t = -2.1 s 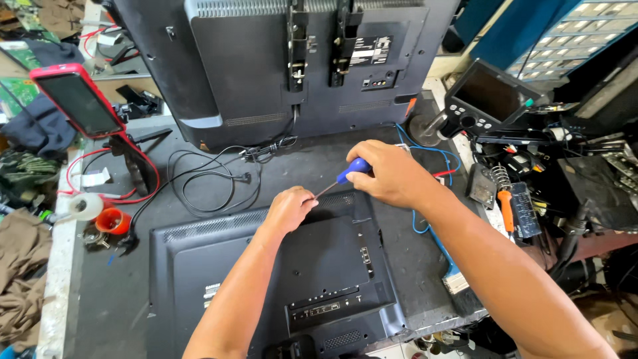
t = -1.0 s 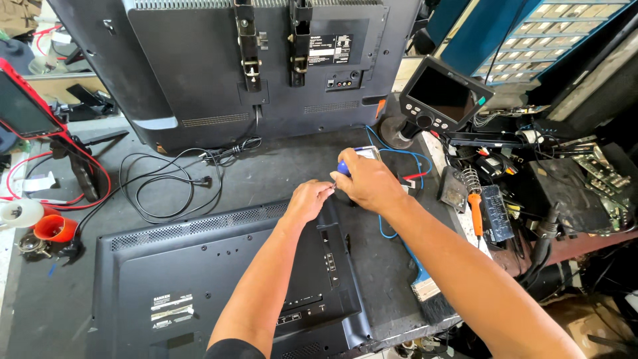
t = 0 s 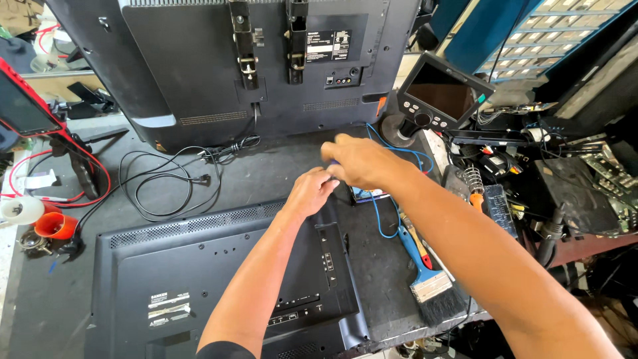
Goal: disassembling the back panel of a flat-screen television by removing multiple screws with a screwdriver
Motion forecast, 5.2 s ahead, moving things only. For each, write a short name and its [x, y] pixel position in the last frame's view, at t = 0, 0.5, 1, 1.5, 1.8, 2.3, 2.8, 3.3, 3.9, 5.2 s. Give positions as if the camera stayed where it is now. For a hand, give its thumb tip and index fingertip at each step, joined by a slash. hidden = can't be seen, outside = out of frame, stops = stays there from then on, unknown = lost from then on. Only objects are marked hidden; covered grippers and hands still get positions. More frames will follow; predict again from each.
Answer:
blue-handled screwdriver: [333, 168] [337, 169] [338, 163] [341, 168] [347, 177] [361, 236] [386, 253] [364, 240] [358, 240] [360, 256]
left hand: [337, 181]/[334, 182] [336, 182]/[333, 184] [343, 183]/[335, 183] [338, 184]/[335, 185] [312, 195]/[313, 192] [301, 214]/[300, 242] [343, 255]/[346, 250] [355, 256]/[353, 255] [350, 259]/[346, 261] [361, 256]/[354, 254]
right hand: [335, 167]/[339, 163] [337, 179]/[331, 163] [333, 171]/[341, 159] [329, 176]/[345, 163] [352, 186]/[348, 170] [375, 245]/[372, 221] [380, 261]/[388, 240] [362, 260]/[369, 240] [345, 266]/[378, 255] [365, 268]/[364, 254]

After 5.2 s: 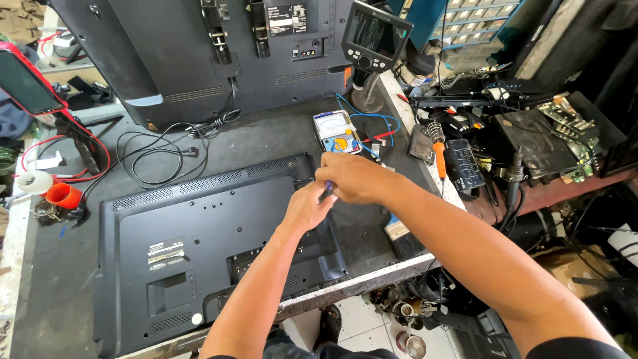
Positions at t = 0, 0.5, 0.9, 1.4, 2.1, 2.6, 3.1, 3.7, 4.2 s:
blue-handled screwdriver: [327, 189] [325, 177] [325, 180] [362, 193] [372, 254] [359, 277] [355, 273] [350, 267] [355, 265]
left hand: [332, 196]/[326, 196] [331, 198]/[326, 197] [330, 199]/[325, 196] [324, 216]/[322, 214] [350, 271]/[353, 268] [346, 275]/[346, 276] [347, 279]/[343, 279] [353, 276]/[337, 282] [357, 274]/[344, 278]
right hand: [326, 187]/[326, 179] [320, 191]/[321, 171] [317, 190]/[331, 176] [371, 197]/[361, 182] [366, 261]/[370, 244] [350, 280]/[350, 270] [347, 305]/[341, 283] [363, 286]/[351, 289] [452, 167]/[462, 169]

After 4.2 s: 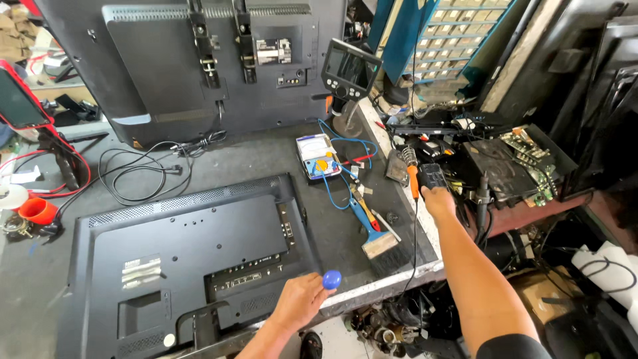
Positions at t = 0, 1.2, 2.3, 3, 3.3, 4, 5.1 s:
blue-handled screwdriver: [331, 280] [328, 272] [334, 274] [334, 264] [326, 242] [293, 277] hidden
orange soldering iron with coil stand: [412, 173] [404, 191] [397, 198] stops
left hand: [333, 290]/[320, 294] [329, 287]/[321, 290] [335, 281]/[322, 287] [300, 285]/[307, 272] [279, 273]/[279, 273] [278, 298]/[281, 292] [283, 301]/[270, 307]
right hand: [423, 189]/[433, 191] [417, 205]/[421, 203] [327, 286]/[325, 261] [342, 272]/[334, 258] [338, 249]/[331, 226] [288, 286]/[286, 268] [273, 308]/[271, 300]

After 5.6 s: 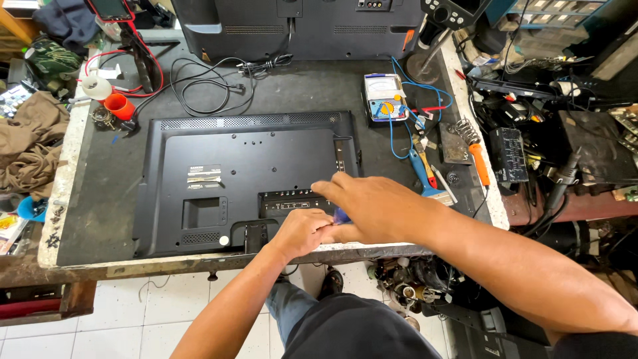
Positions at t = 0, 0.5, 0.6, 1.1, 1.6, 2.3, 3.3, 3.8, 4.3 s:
blue-handled screwdriver: [340, 215] [334, 221] [333, 212] [334, 206] [309, 205] [282, 221] [279, 226] stops
left hand: [337, 226]/[326, 231] [337, 227]/[323, 232] [334, 226]/[326, 231] [315, 228]/[316, 221] [269, 216]/[277, 213] [283, 234]/[285, 233] [289, 230]/[283, 231] stops
right hand: [335, 235]/[322, 206] [333, 227]/[331, 211] [328, 235]/[328, 208] [341, 214]/[335, 199] [304, 218]/[304, 196] [275, 231]/[275, 213] [283, 236]/[264, 237] [271, 245]/[271, 222] [283, 240]/[272, 232]

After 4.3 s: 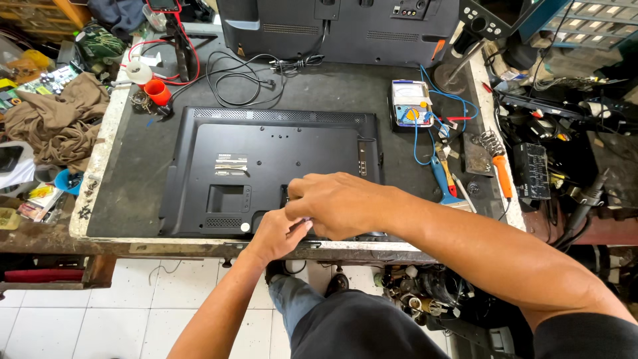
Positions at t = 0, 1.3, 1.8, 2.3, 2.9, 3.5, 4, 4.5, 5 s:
blue-handled screwdriver: [302, 219] [361, 148] [342, 151] [334, 155] [325, 159] [325, 158] [325, 157] [322, 155] [320, 152]
left hand: [312, 226]/[300, 227] [288, 181]/[294, 188] [307, 179]/[310, 176] [317, 179]/[315, 182] [323, 175]/[322, 176] [321, 174]/[322, 173] [324, 173]/[321, 177] [325, 173]/[322, 176] [321, 180]/[315, 181]
right hand: [310, 226]/[299, 217] [360, 153]/[366, 132] [340, 156]/[347, 139] [309, 156]/[321, 155] [310, 160]/[320, 146] [324, 161]/[311, 146] [308, 159]/[319, 138] [328, 150]/[315, 146] [324, 161]/[311, 148]

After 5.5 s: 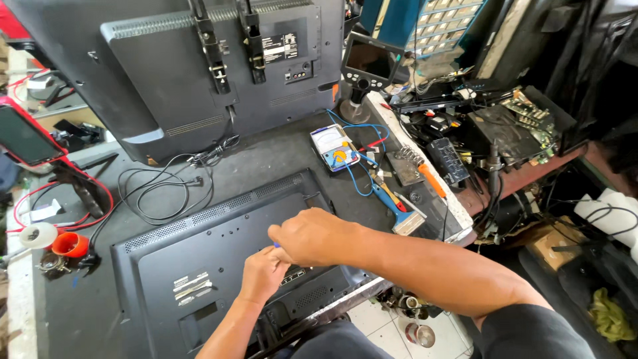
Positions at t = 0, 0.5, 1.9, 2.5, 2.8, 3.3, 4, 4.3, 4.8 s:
blue-handled screwdriver: [276, 245] hidden [277, 261] [291, 250] [295, 245] [247, 281] [198, 349] outside outside
left hand: [281, 259]/[278, 268] [287, 258]/[283, 264] [287, 259]/[278, 267] [282, 269]/[277, 259] [269, 283]/[264, 294] [86, 354]/[88, 357] [62, 339]/[63, 342] [73, 357]/[52, 349] outside
right hand: [275, 260]/[289, 243] [286, 258]/[283, 256] [281, 263]/[275, 251] [308, 252]/[291, 241] [312, 248]/[296, 230] [253, 268]/[249, 253] [195, 355]/[199, 332] outside outside

